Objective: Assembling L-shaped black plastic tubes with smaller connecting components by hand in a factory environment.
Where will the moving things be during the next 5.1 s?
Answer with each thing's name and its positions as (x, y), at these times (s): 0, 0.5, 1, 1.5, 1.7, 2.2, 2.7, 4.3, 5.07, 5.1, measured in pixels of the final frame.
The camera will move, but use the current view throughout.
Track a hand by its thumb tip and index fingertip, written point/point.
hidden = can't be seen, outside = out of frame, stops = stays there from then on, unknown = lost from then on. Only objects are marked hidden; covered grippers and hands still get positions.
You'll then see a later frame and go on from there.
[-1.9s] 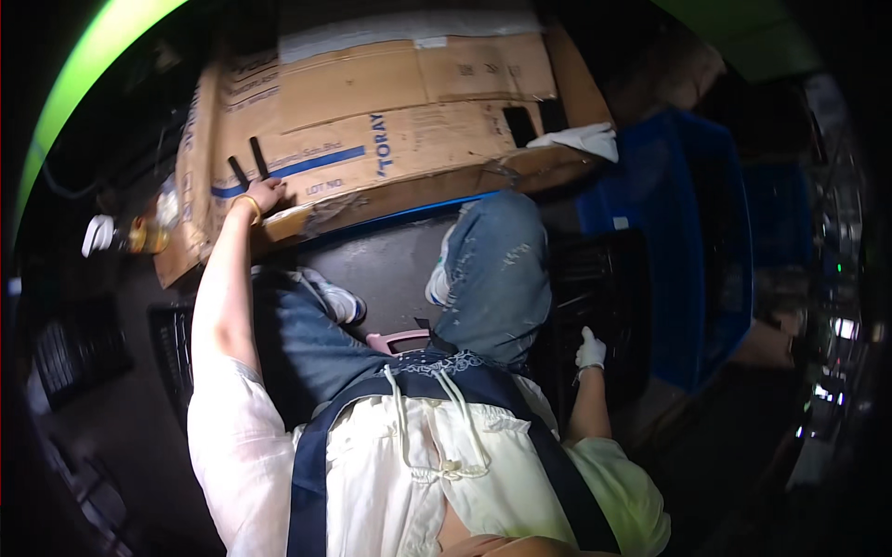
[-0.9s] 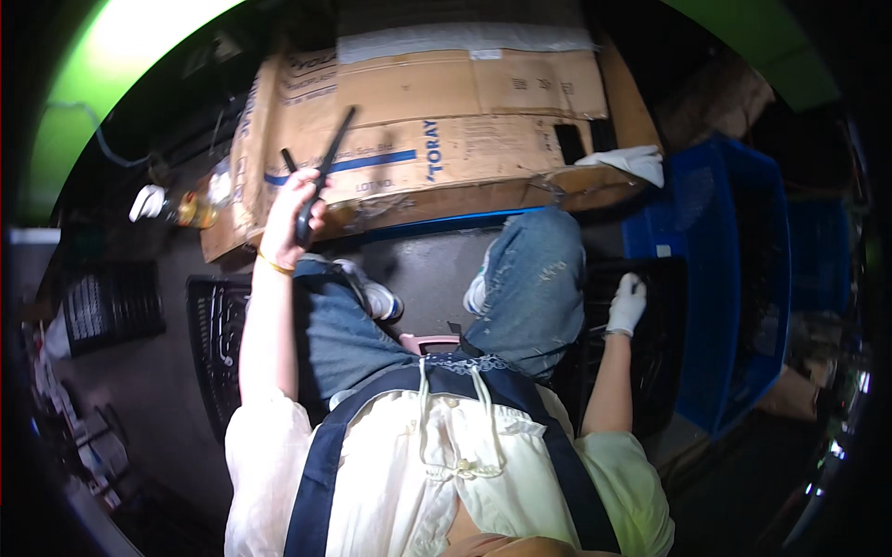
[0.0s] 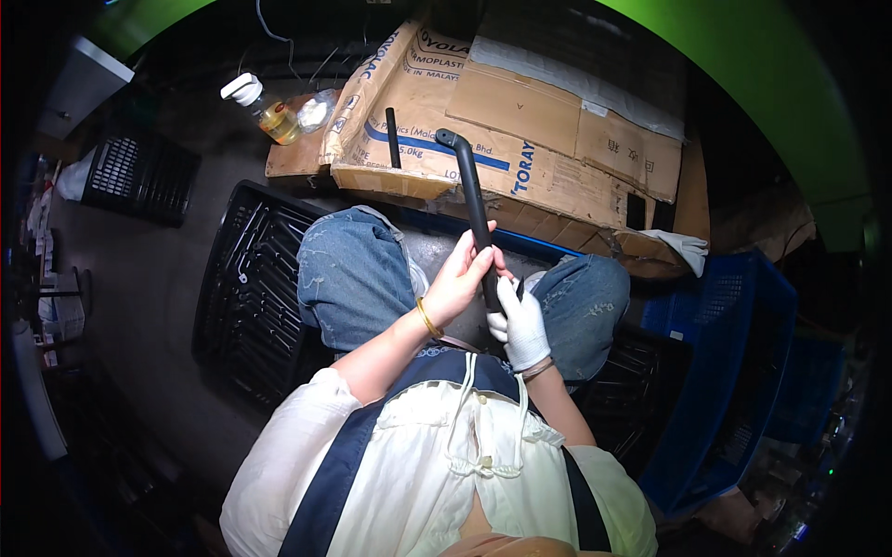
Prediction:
L-shaped black plastic tube: (475, 212) (523, 254) (503, 249) (491, 234) (490, 237) (499, 255) (506, 263) (465, 225) (473, 230) (473, 230)
small thin trimming knife: hidden hidden hidden (507, 259) (482, 304) (467, 308) (466, 310) (451, 308) stops
left hand: (493, 255)/(496, 226) (484, 295)/(504, 277) (477, 293)/(489, 273) (451, 268)/(472, 252) (442, 267)/(471, 256) (444, 272)/(479, 271) (451, 274)/(483, 276) (429, 280)/(449, 254) stops
right hand: (505, 279)/(489, 291) (529, 225)/(525, 228) (501, 250)/(490, 247) (508, 272)/(503, 266) (493, 312)/(488, 306) (474, 314)/(479, 318) (475, 316)/(481, 321) (454, 317)/(463, 318) stops

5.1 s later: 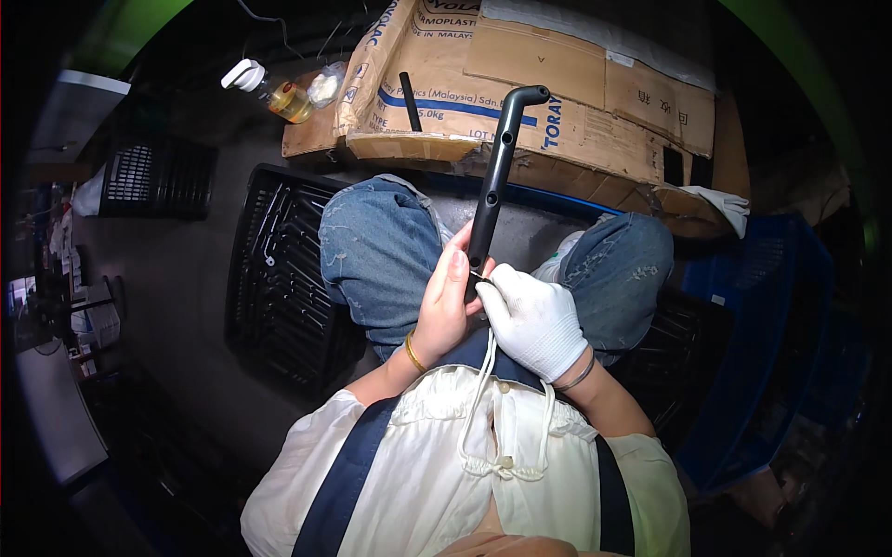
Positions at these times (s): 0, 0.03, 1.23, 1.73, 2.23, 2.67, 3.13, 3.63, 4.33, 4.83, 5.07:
L-shaped black plastic tube: (493, 189) (493, 189) (497, 214) (478, 226) (486, 207) (495, 200) (492, 201) (493, 200) (482, 202) (513, 262) (482, 265)
small thin trimming knife: (481, 277) (481, 275) hidden (513, 255) (502, 279) (491, 288) (491, 286) (488, 285) (495, 274) stops
left hand: (457, 250)/(481, 222) (457, 251)/(481, 223) (491, 263)/(507, 239) (476, 259)/(490, 239) (477, 271)/(487, 241) (482, 286)/(492, 242) (486, 288)/(489, 238) (483, 285)/(491, 240) (481, 277)/(488, 234) (481, 307)/(486, 276) (484, 274)/(495, 259)
right hand: (482, 290)/(492, 285) (483, 289)/(492, 285) (547, 210)/(539, 214) (520, 266)/(519, 266) (510, 288)/(511, 290) (501, 299)/(498, 301) (494, 299)/(493, 297) (489, 300)/(490, 288) (493, 291)/(500, 294) (539, 218)/(541, 218) (500, 261)/(493, 257)

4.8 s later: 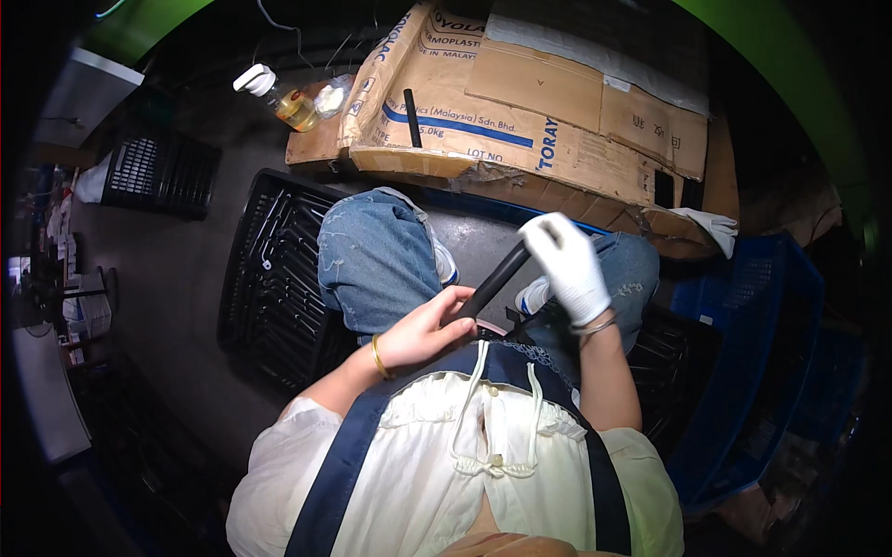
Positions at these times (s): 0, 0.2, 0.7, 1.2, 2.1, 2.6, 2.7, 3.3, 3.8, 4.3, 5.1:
L-shaped black plastic tube: (502, 274) (472, 276) (475, 279) (476, 285) (481, 288) (455, 275) (455, 275) (450, 275) (457, 277) (444, 282) (456, 261)
small thin trimming knife: (484, 284) (484, 283) (484, 282) (485, 289) (473, 290) (465, 291) (464, 291) (465, 294) (504, 266) hidden hidden
left hand: (470, 316)/(476, 288) (473, 285)/(485, 272) (477, 285)/(489, 277) (480, 291)/(489, 281) (465, 288)/(486, 282) (459, 297)/(456, 290) (459, 298)/(454, 290) (465, 300)/(455, 291) (447, 302)/(453, 297) (405, 260)/(445, 275) (422, 212)/(463, 217)
right hand: (528, 233)/(530, 234) (489, 272)/(483, 269) (495, 295)/(495, 287) (498, 299)/(503, 297) (477, 295)/(468, 269) (472, 304)/(474, 301) (471, 304)/(473, 301) (470, 309)/(472, 307) (504, 283)/(505, 281) (470, 266)/(471, 271) (465, 323)/(483, 321)

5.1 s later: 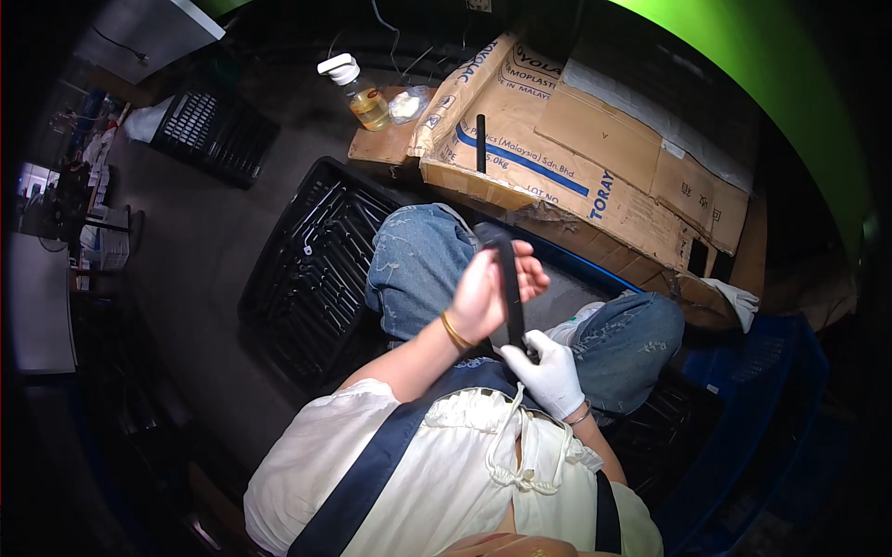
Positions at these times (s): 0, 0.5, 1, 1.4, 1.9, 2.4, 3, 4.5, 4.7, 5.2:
L-shaped black plastic tube: (510, 290) (442, 194) (345, 251) (342, 245) (571, 248) (655, 433) (626, 430) hidden hidden hidden
L-shaped black plastic tube: (481, 143) (481, 143) (481, 143) (481, 143) (481, 143) (481, 143) (481, 143) (475, 142) (510, 122) (582, 257)
left hand: (489, 237)/(526, 250) (448, 204)/(450, 189) (347, 247)/(353, 255) (345, 241)/(349, 254) (566, 281)/(571, 278) (608, 405)/(634, 395) (599, 398)/(616, 396) (491, 181)/(485, 172) (506, 147)/(504, 137) (542, 240)/(550, 244)
right hand: (506, 349)/(520, 350) (543, 324)/(542, 320) (531, 319)/(529, 318) (527, 322)/(526, 320) (539, 334)/(548, 320) (649, 433)/(637, 431) (610, 427)/(599, 435) (638, 341)/(639, 338) (640, 342)/(640, 338) (632, 297)/(623, 285)

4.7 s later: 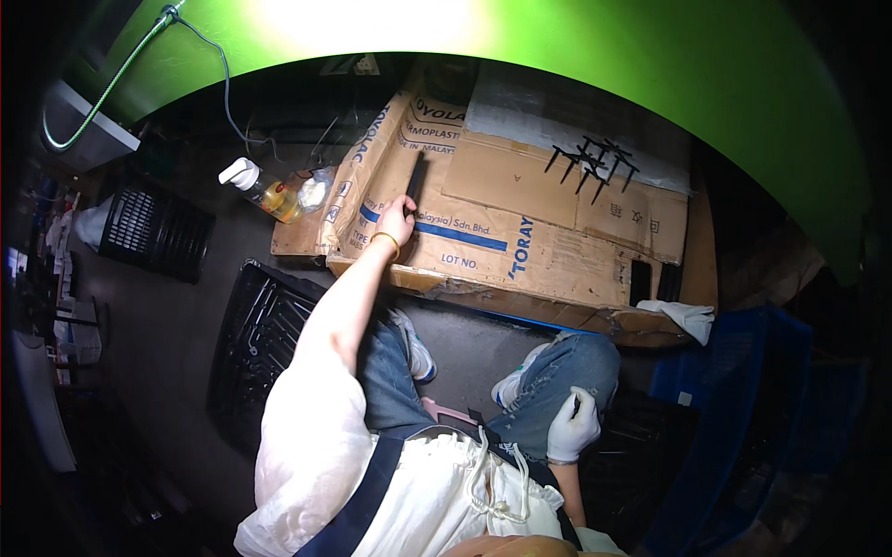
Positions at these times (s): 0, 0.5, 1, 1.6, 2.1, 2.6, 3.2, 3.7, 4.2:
L-shaped black plastic tube: (414, 188) (488, 336) (461, 296) (490, 340) (491, 344) (480, 335) (479, 334) (517, 346) (502, 342)
left hand: (412, 217)/(408, 207) (441, 332)/(446, 337) (479, 345)/(479, 316) (448, 372)/(474, 357) (453, 377)/(474, 357) (451, 378)/(463, 353) (452, 378)/(466, 353) (481, 407)/(480, 381) (453, 382)/(474, 359)
right hand: (576, 393)/(576, 389) (546, 366)/(536, 355) (494, 387)/(493, 375) (474, 413)/(478, 414) (470, 414)/(475, 416) (465, 411)/(471, 415) (462, 409)/(473, 412) (492, 372)/(489, 364) (493, 411)/(491, 397)

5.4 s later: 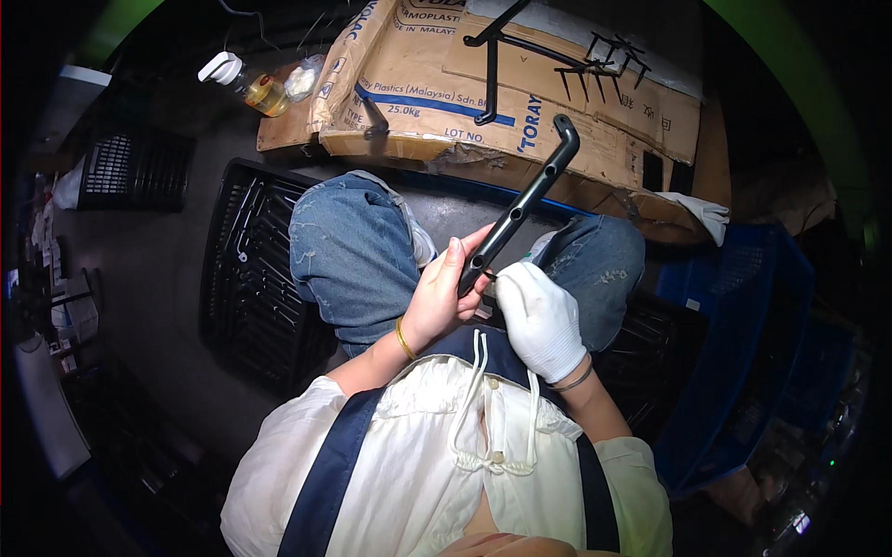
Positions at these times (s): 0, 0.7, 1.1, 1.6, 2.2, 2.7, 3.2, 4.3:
L-shaped black plastic tube: (520, 209) (520, 207) (520, 207) (520, 208) (520, 210) (535, 258) (499, 202) (502, 215)
small thin trimming knife: (491, 276) (485, 275) (482, 279) (482, 279) (486, 276) (480, 285) (473, 294) (472, 300)
right hand: (499, 285)/(500, 287) (482, 287)/(491, 286) (482, 288)/(493, 287) (482, 289)/(491, 288) (489, 283)/(495, 285) (584, 199)/(576, 202) (478, 305)/(487, 303) (480, 309)/(484, 306)

